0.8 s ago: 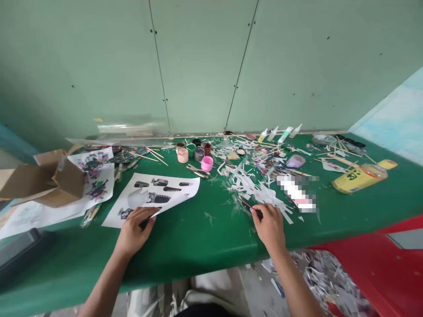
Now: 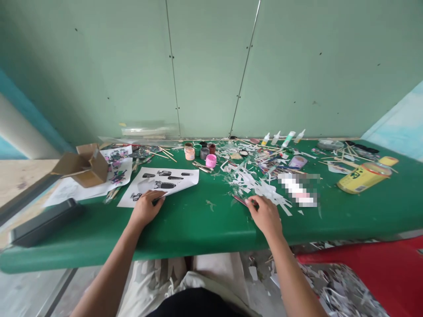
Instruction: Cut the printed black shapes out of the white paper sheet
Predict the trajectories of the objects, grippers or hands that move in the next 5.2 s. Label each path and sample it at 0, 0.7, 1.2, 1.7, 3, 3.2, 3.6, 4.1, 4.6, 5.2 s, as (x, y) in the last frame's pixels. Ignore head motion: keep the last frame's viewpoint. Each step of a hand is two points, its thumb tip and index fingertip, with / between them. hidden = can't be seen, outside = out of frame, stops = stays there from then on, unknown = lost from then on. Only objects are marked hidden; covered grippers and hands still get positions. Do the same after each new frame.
white paper sheet with black printed shapes: (157, 186) (155, 185) (155, 186) (154, 186) (160, 190) (161, 189) (164, 191) (167, 195) (164, 198) (161, 198)
red craft knife: (243, 202) (249, 200) (245, 203) (246, 202) (249, 198) (226, 181) (194, 162) (194, 170) (193, 174) (191, 176)
left hand: (163, 197)/(166, 194) (161, 197)/(164, 195) (160, 196)/(164, 194) (160, 193)/(163, 196) (152, 198)/(164, 192) (162, 182)/(169, 179) (177, 177)/(180, 168) (179, 179)/(180, 173) (175, 181)/(174, 176) (175, 174)/(173, 177)
right hand: (247, 199)/(248, 202) (251, 198)/(249, 198) (245, 201)/(245, 204) (246, 200)/(246, 203) (246, 200)/(246, 198) (226, 184)/(224, 186) (192, 162)/(191, 165) (190, 170)/(187, 169) (191, 172)/(189, 175) (188, 174)/(186, 176)

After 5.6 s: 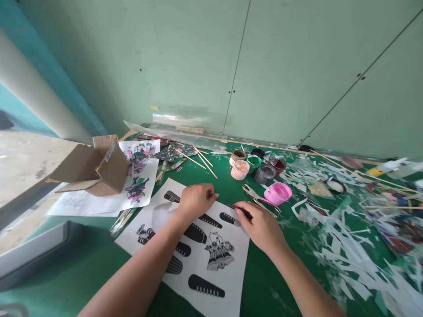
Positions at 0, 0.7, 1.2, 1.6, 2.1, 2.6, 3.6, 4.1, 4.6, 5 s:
red craft knife: (243, 211) (243, 211) (243, 208) (254, 207) (253, 215) (260, 201) (253, 205) (240, 216) stops
left hand: (215, 194)/(210, 199) (214, 194)/(210, 198) (215, 202)/(212, 199) (221, 195)/(223, 196) (244, 220)/(246, 213) (235, 203)/(237, 205) (218, 197)/(221, 199) (220, 205)/(221, 198) stops
right hand: (239, 209)/(233, 208) (239, 209)/(232, 208) (240, 207)/(232, 200) (255, 199)/(247, 195) (259, 196)/(251, 195) (249, 199)/(247, 198) (251, 203)/(244, 199) (238, 211)/(231, 210) stops

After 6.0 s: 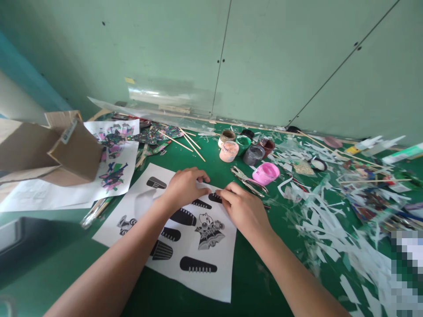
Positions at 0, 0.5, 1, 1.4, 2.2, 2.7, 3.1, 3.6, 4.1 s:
red craft knife: (225, 199) (226, 198) (226, 198) (227, 198) (231, 199) (234, 200) (235, 201) (237, 202) (242, 191)
left hand: (206, 190)/(207, 183) (206, 190)/(207, 183) (206, 189)/(207, 183) (207, 189)/(207, 183) (207, 190)/(207, 183) (207, 190)/(207, 183) (207, 189)/(207, 183) (208, 190)/(207, 183) (212, 201)/(209, 181)
right hand: (226, 196)/(216, 197) (226, 196)/(217, 197) (228, 197)/(219, 197) (230, 198)/(219, 197) (231, 199)/(221, 199) (234, 200)/(224, 200) (236, 200)/(225, 200) (237, 200)/(227, 201) (239, 191)/(229, 186)

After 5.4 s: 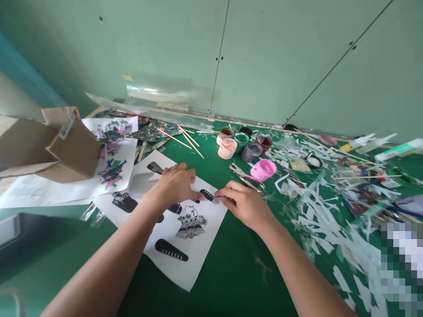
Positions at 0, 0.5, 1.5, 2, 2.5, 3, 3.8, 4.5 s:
red craft knife: (227, 199) (229, 201) (227, 202) (232, 201) (245, 200) (233, 188) (231, 194) (231, 194)
left hand: (202, 197)/(191, 185) (201, 200)/(192, 185) (200, 199)/(192, 184) (200, 199)/(192, 185) (200, 198)/(191, 184) (203, 188)/(200, 180) (210, 188)/(198, 182) (210, 188)/(198, 183)
right hand: (222, 196)/(214, 196) (224, 197)/(215, 199) (231, 199)/(216, 202) (229, 198)/(217, 201) (243, 200)/(235, 204) (230, 189)/(226, 190) (228, 191)/(219, 189) (228, 192)/(218, 190)

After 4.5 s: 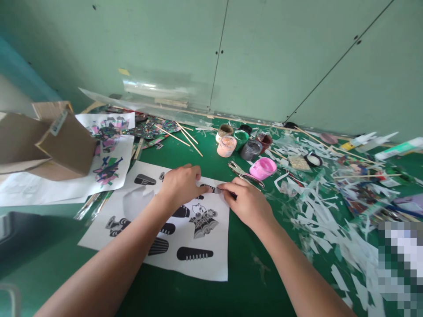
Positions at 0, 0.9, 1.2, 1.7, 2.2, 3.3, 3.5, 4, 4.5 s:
red craft knife: (229, 193) (229, 193) (230, 193) (232, 194) (243, 199) (233, 185) stops
right hand: (226, 190)/(217, 188) (228, 192)/(218, 190) (230, 192)/(220, 190) (233, 194)/(223, 193) (243, 200)/(232, 200) (229, 187)/(230, 191) (229, 187)/(230, 191) (230, 188)/(230, 191) (230, 185)/(230, 187)

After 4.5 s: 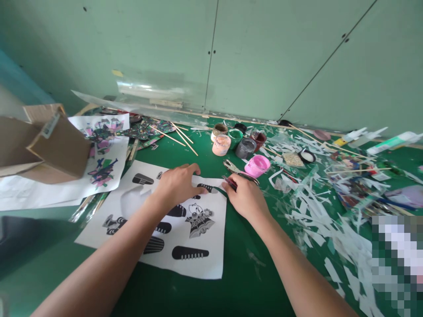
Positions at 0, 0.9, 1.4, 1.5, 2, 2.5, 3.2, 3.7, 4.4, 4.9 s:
white paper sheet with black printed shapes: (161, 212) (166, 210) (176, 199) (177, 191) (175, 187) (173, 188) (168, 189) stops
red craft knife: (231, 184) (230, 182) (230, 178) (230, 179) (221, 195) (224, 187) (222, 193) (220, 196) stops
left hand: (204, 189)/(197, 175) (203, 195)/(204, 186) (205, 210)/(208, 176) (200, 207)/(205, 177) (200, 202)/(201, 168) (200, 198)/(198, 168) (204, 186)/(204, 169) stops
right hand: (225, 184)/(225, 185) (227, 182)/(222, 183) (228, 180)/(224, 180) (229, 179)/(221, 178) (218, 192)/(210, 192) (223, 186)/(217, 188) (223, 197)/(218, 197) (220, 197)/(215, 199) stops

